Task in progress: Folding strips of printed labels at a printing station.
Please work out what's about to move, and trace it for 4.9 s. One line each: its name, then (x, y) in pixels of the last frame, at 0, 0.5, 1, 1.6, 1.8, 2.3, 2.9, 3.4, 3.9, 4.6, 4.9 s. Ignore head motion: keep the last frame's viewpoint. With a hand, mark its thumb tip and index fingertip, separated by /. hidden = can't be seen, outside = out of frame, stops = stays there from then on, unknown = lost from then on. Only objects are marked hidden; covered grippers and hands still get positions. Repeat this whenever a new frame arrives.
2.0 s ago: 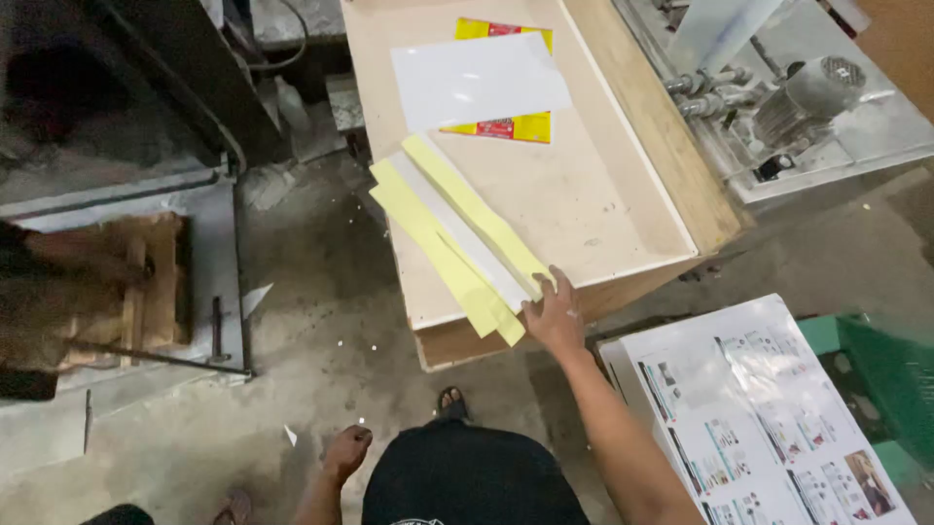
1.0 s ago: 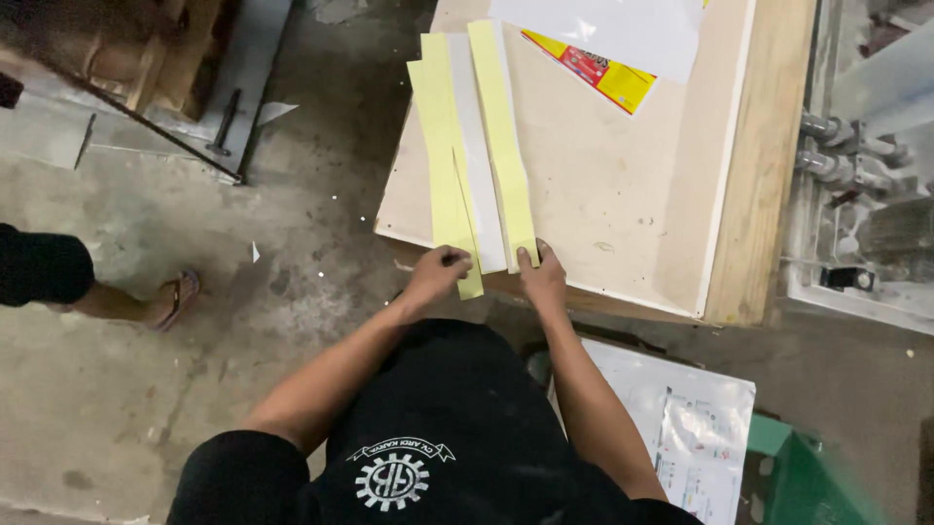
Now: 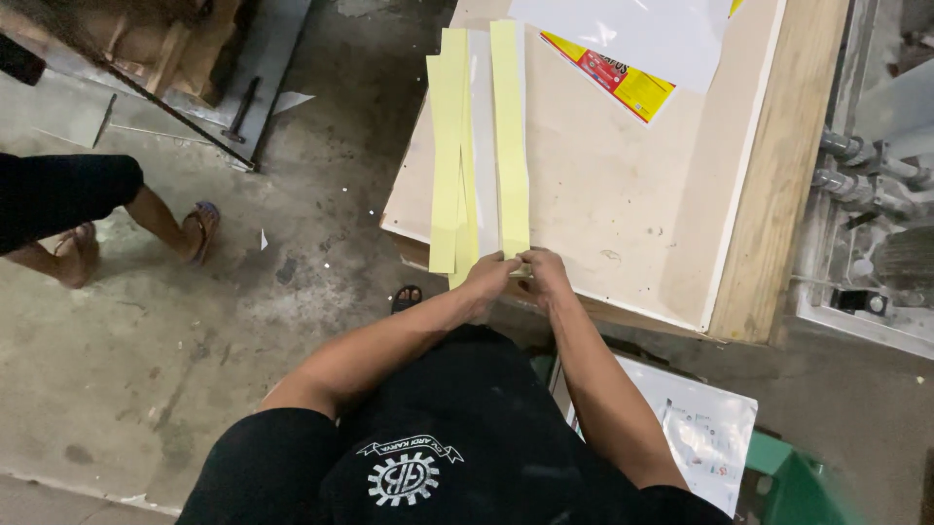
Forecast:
bundle of yellow and white paper strips: (461, 155) (461, 155) (449, 166) (453, 169) (456, 168) (455, 169) (455, 159) (468, 163) (476, 214) (516, 171) (523, 167)
narrow stack of yellow paper strips: (511, 140) (512, 150) (521, 171) (529, 168) (529, 168) (529, 168) (529, 168) (529, 168) (529, 168) hidden hidden
left hand: (518, 261)/(501, 256) (499, 271)/(499, 267) (428, 263)/(429, 266) (456, 281)/(456, 282) (459, 284)/(459, 285) (440, 264)/(457, 272) (467, 275)/(459, 242) (466, 250)/(466, 254) (458, 164)/(483, 167) (515, 114)/(491, 92) (515, 112)/(482, 99)
right hand: (522, 253)/(518, 252) (534, 259)/(529, 249) (551, 282)/(553, 273) (464, 261)/(499, 230) (470, 263)/(499, 236) (475, 251)/(486, 236) (476, 278)/(479, 243) (480, 272)/(487, 257) (513, 307)/(515, 273) (536, 264)/(558, 230) (543, 263)/(569, 241)

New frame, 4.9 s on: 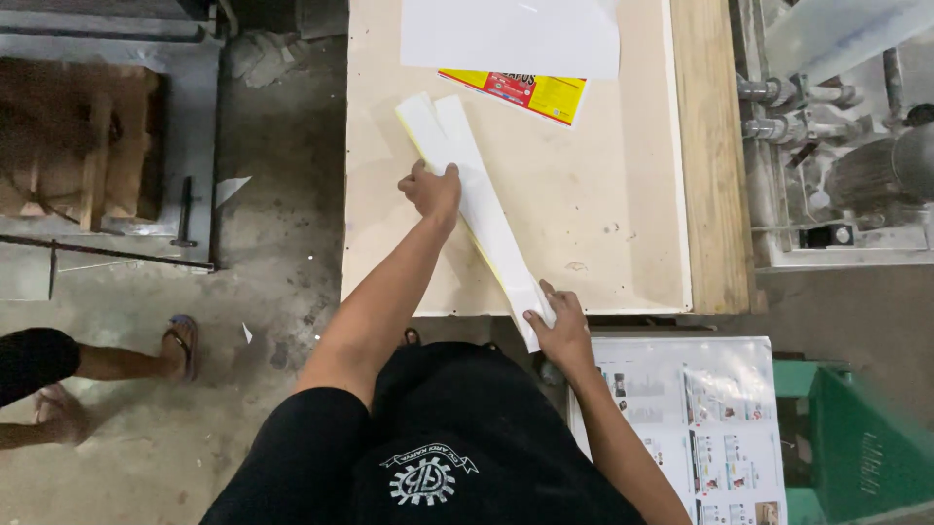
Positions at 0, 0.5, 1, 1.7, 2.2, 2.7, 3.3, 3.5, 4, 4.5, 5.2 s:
bundle of yellow and white paper strips: (479, 216) (485, 204) (479, 210) (467, 196) (455, 194) (459, 195) (469, 200) stops
left hand: (454, 169)/(419, 163) (452, 110)/(406, 76) (431, 107)/(416, 86) (426, 75)/(415, 97) (397, 68)/(408, 93) (414, 76)/(413, 84) (404, 110)/(428, 108) (394, 116)/(440, 94) (407, 132)/(458, 111) (411, 142)/(442, 120) (390, 138)/(415, 126)
right hand: (526, 313)/(544, 282) (511, 308)/(542, 264) (521, 323)/(538, 277) (506, 282)/(516, 253) (502, 304)/(507, 269) (498, 303)/(509, 267) (500, 309)/(524, 265) (516, 319)/(561, 283) (519, 311)/(544, 281) stops

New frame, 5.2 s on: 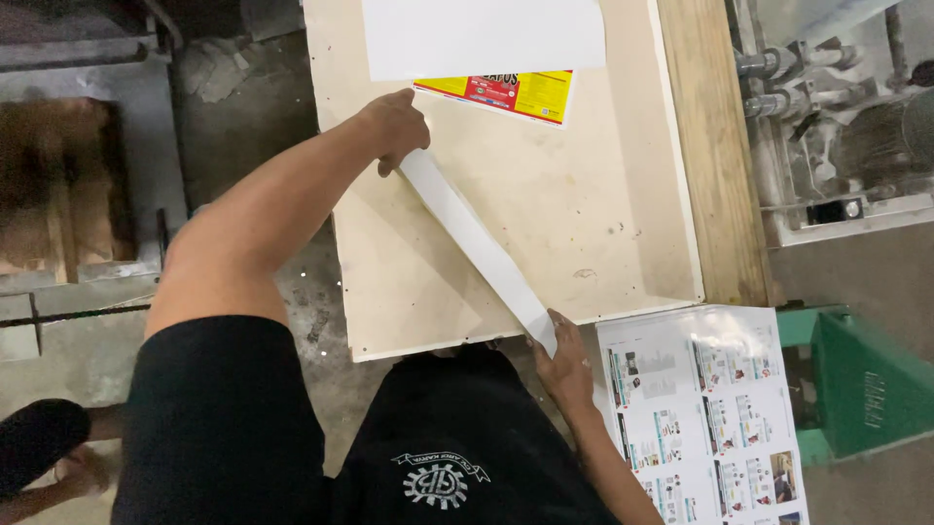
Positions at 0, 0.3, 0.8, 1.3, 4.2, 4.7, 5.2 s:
bundle of yellow and white paper strips: (473, 238) (471, 234) (477, 240) (474, 234) (462, 265) stops
left hand: (376, 170)/(402, 155) (382, 156)/(396, 130) (393, 176)/(439, 155) (429, 120)/(404, 77) (405, 177)/(346, 179) (390, 147)/(372, 138) (378, 143)/(366, 133)
right hand: (535, 342)/(552, 309) (535, 343)/(553, 312) (531, 345)/(555, 313) (549, 337)/(586, 318) unknown

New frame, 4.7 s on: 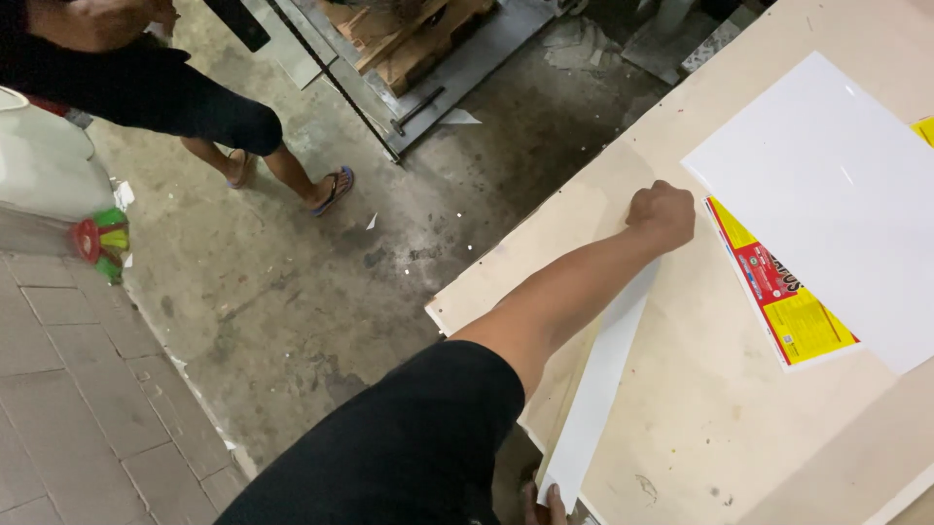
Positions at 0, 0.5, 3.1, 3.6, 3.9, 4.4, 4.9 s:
left hand: (679, 229)/(672, 208) (674, 217)/(673, 201) (662, 199)/(667, 194) (665, 210)/(669, 197) (664, 207)/(668, 200) (663, 215)/(668, 208) (620, 299)/(606, 260)
right hand: (552, 513)/(553, 501) (555, 484)/(560, 471) (562, 493)/(568, 475) (557, 494)/(569, 478) (557, 497)/(574, 481) (567, 493)/(570, 484) (565, 492)/(565, 480)

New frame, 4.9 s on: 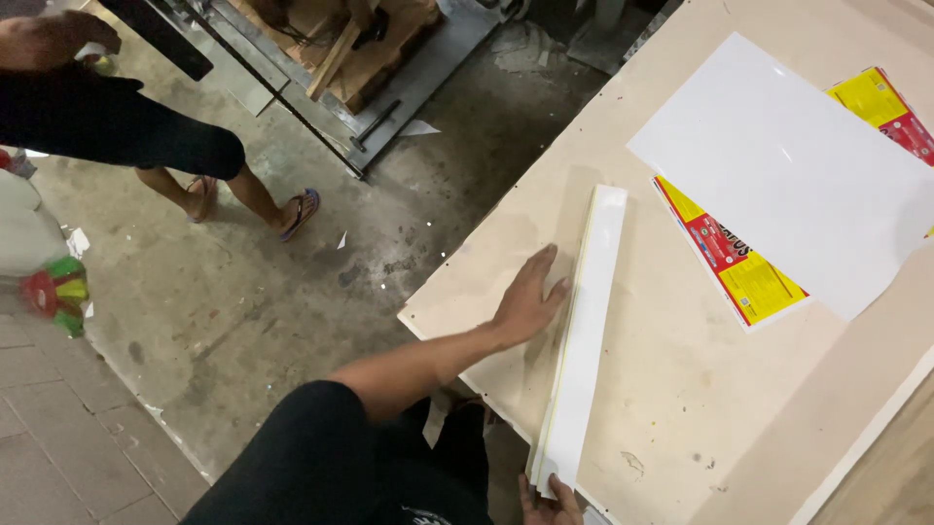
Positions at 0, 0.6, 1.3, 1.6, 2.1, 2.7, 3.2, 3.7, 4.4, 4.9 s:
bundle of yellow and white paper strips: (581, 338) (583, 322) (579, 316) (567, 311) (573, 333) (559, 323) (550, 315) (534, 319) (537, 315) (554, 318)
left hand: (568, 278)/(551, 245) (563, 360)/(549, 346) (554, 419)/(567, 430) (549, 429)/(554, 439) (545, 453)/(551, 441) (501, 438)/(498, 435) (456, 382)/(459, 377) (448, 371)/(442, 362) (438, 377)/(434, 374) (477, 408)/(437, 355)
right hand: (557, 477)/(556, 466) (582, 466)/(620, 464) (564, 443)/(580, 419) (561, 442)/(573, 415) (554, 440)/(557, 426) (518, 441)/(528, 426) (495, 412)/(519, 389) (562, 349)/(540, 292) (597, 304)/(556, 266) (609, 299)/(573, 272)

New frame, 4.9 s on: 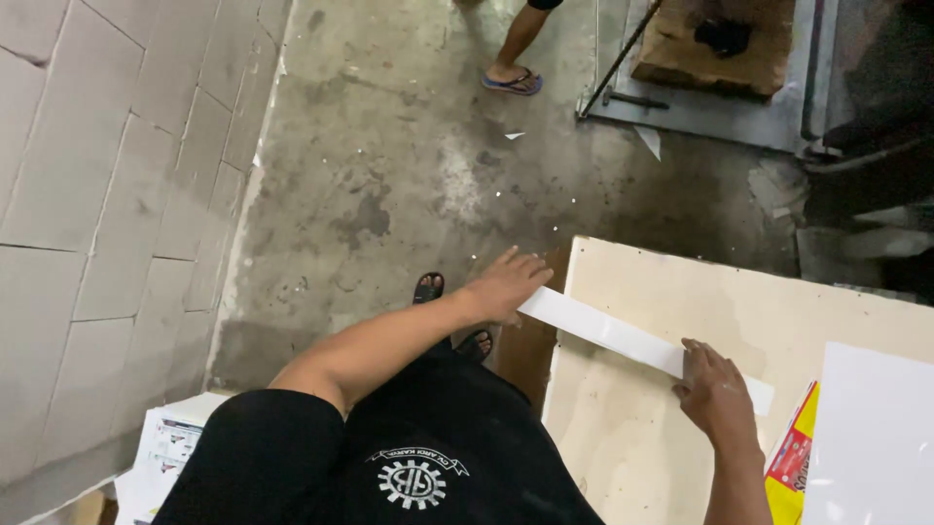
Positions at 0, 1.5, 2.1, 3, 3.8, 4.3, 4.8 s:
bundle of yellow and white paper strips: (639, 346) (653, 371) (644, 369) (641, 371) (654, 380) (652, 367) (648, 366)
left hand: (519, 322)/(548, 265) (528, 332)/(550, 316) (525, 308)/(498, 295) (525, 316)/(520, 320) (542, 337)/(525, 291) (523, 327)/(554, 301) (525, 340)/(553, 306)
right hand: (679, 385)/(688, 342) (705, 403)/(703, 376) (762, 406)/(798, 409) (766, 422)/(770, 421) (780, 439)/(792, 423) (769, 441)/(784, 389) (768, 437)/(769, 392)

